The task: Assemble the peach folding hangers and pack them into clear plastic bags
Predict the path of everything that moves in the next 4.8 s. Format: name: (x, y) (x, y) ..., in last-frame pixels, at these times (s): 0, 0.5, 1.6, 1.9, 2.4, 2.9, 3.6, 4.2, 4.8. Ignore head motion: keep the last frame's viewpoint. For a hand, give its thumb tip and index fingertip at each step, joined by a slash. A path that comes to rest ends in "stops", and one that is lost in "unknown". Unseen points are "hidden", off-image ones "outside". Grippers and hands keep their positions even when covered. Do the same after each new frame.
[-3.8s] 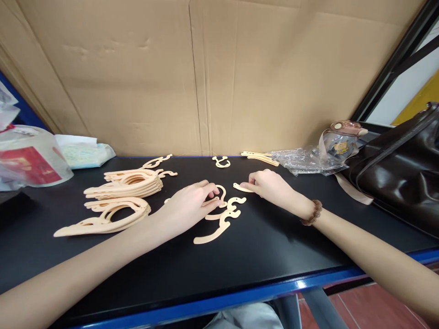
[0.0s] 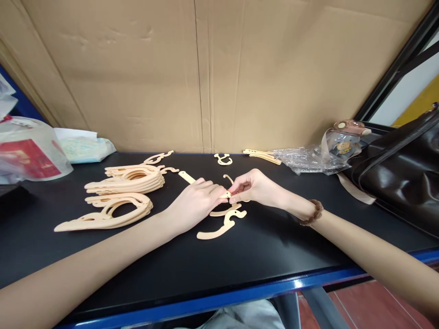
peach folding hanger with hook: (225, 193) (225, 190) (227, 189) (224, 191) (219, 188) (215, 185) (218, 188) (222, 192) (234, 166)
peach curved hanger arm: hidden hidden hidden (241, 194) (242, 194) (232, 183) (232, 189) (237, 193) (245, 178)
left hand: (228, 199)/(220, 201) (223, 194)/(217, 199) (221, 194)/(223, 198) (225, 194)/(225, 201) (222, 187)/(223, 187) (221, 182)/(222, 183) (223, 186)/(227, 186) (226, 193)/(225, 194) (218, 184)/(221, 183)
right hand: (228, 202)/(228, 199) (229, 196)/(229, 192) (231, 193)/(231, 188) (228, 194)/(229, 193) (244, 197)/(245, 199) (234, 186)/(236, 188) (230, 191)/(231, 192) (228, 194)/(231, 197) (238, 173)/(243, 171)

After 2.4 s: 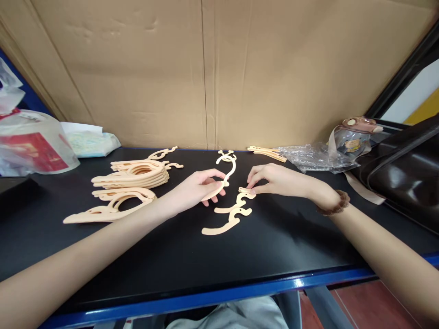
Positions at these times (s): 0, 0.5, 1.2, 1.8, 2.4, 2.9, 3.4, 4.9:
peach folding hanger with hook: (224, 184) (220, 181) (223, 184) (227, 188) (239, 162) (260, 166) (275, 158) (247, 181)
peach curved hanger arm: (247, 191) (237, 180) (237, 185) (242, 189) (250, 174) (293, 184) hidden hidden
peach notched hanger end piece: (235, 205) (235, 205) (235, 205) (235, 205) (235, 205) (235, 205) (237, 204) (219, 180)
left hand: (227, 183)/(228, 183) (226, 178)/(227, 179) (228, 182)/(232, 183) (231, 189)/(230, 190) (223, 180)/(225, 179) (229, 183)/(229, 185) (230, 212)/(231, 209) (219, 178)/(215, 190)
right hand: (249, 194)/(249, 196) (239, 183)/(241, 185) (236, 188)/(236, 189) (233, 190)/(236, 194) (244, 169)/(248, 168) (236, 183)/(228, 180) (250, 173)/(240, 170) (238, 190)/(239, 189)

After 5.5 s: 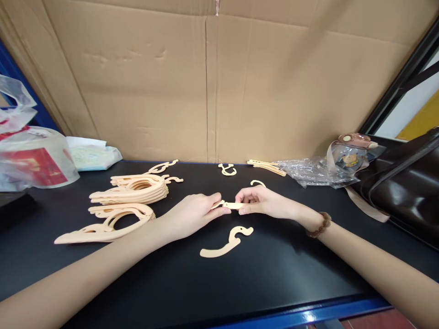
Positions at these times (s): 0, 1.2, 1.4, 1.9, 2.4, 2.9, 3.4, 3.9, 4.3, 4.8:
peach folding hanger with hook: (248, 201) (249, 204) (248, 203) (242, 202) (238, 201) (232, 204) (228, 205) (217, 212) (212, 223) (200, 211)
peach curved hanger arm: hidden (303, 207) (298, 207) hidden hidden hidden (244, 203) (238, 211) (228, 218) (235, 227)
peach notched hanger end piece: (218, 204) (222, 209) (216, 208) (208, 194) (216, 196) (208, 197) hidden hidden hidden (196, 200)
peach notched hanger end piece: (228, 246) (228, 246) (228, 246) (228, 246) (228, 246) (228, 246) (228, 246) (277, 223) (270, 203) (266, 202)
left hand: (229, 210)/(210, 213) (227, 214)/(210, 219) (225, 212)/(212, 212) (209, 197)/(210, 204) (220, 205)/(216, 197) (204, 203)/(214, 208) (205, 198)/(213, 201) (207, 199)/(211, 197) (212, 200)/(222, 197) (245, 232)/(235, 225)
right hand: (237, 213)/(239, 211) (237, 217)/(239, 211) (234, 215)/(237, 210) (241, 207)/(244, 201) (242, 199)/(244, 200) (242, 202)/(242, 206) (235, 211)/(231, 207) (262, 230)/(267, 232) (272, 205)/(271, 207) (260, 210)/(257, 202)

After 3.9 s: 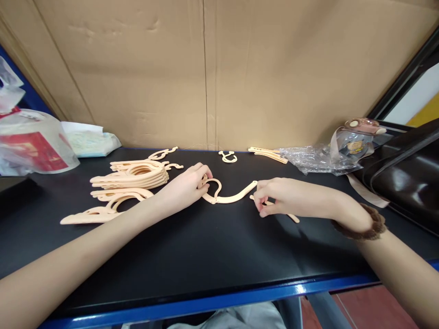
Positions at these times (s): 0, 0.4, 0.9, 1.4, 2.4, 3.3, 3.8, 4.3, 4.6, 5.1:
peach folding hanger with hook: (217, 196) (211, 207) (200, 195) (196, 196) (195, 191) (192, 192) (194, 193) (194, 193) (199, 192) (234, 194)
peach curved hanger arm: (237, 196) (227, 202) (234, 211) (234, 206) (232, 199) (231, 202) (232, 205) (232, 203) (234, 204) (257, 201)
peach notched hanger end piece: hidden hidden (195, 184) (195, 175) (189, 168) (183, 170) (180, 169) hidden hidden hidden
peach notched hanger end piece: (276, 207) (270, 188) (265, 188) (266, 187) (260, 194) (258, 197) (256, 201) (255, 202) (258, 198) (258, 194)
left hand: (207, 184)/(210, 182) (212, 185)/(221, 183) (244, 215)/(234, 209) (239, 208)/(231, 211) (244, 203)/(229, 205) (243, 205)/(229, 207) (245, 209)/(236, 206) (243, 209)/(239, 207) (242, 208)/(243, 207) (216, 195)/(234, 188)
right hand: (261, 213)/(266, 215) (272, 190)/(270, 192) (259, 194)/(256, 187) (258, 196)/(257, 195) (253, 203)/(251, 203) (251, 207)/(252, 208) (251, 212)/(249, 211) (253, 209)/(253, 210) (255, 206)/(253, 207) (270, 185)/(264, 194)

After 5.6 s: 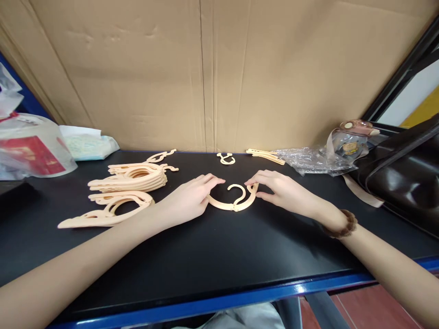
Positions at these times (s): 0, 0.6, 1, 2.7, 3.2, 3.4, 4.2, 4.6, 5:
peach folding hanger with hook: (235, 203) (232, 206) (231, 206) (119, 208) (124, 207) (124, 208) (107, 208) stops
left hand: (204, 193)/(224, 184) (214, 211)/(240, 191) (224, 215)/(223, 210) (108, 219)/(116, 213) (139, 211)/(135, 202) (128, 219)/(127, 213) (225, 203)/(224, 188) (225, 197)/(224, 188) (225, 197)/(223, 189)
right hand: (254, 192)/(247, 189) (246, 220)/(235, 192) (246, 221)/(235, 193) (249, 207)/(240, 193) (248, 211)/(240, 197) (248, 211)/(239, 198) (269, 160)/(270, 151) (264, 155)/(266, 150) (262, 155)/(265, 154)

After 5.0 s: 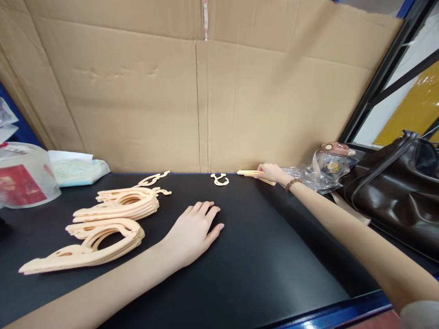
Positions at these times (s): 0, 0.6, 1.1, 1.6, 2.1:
pair of peach hanger arms: (257, 174) (235, 205) (229, 222) (232, 224) (232, 224)
pair of peach hanger end pieces: (161, 191) (161, 191) (164, 193) (186, 196) (221, 208)
left hand: (220, 223)/(218, 212) (199, 205)/(194, 209) (159, 196)/(162, 189) (187, 194)/(191, 195) (199, 207)/(209, 205)
right hand: (255, 175)/(259, 173) (240, 208)/(245, 207) (231, 214)/(239, 210) (224, 183)/(225, 182) (228, 183)/(228, 186)

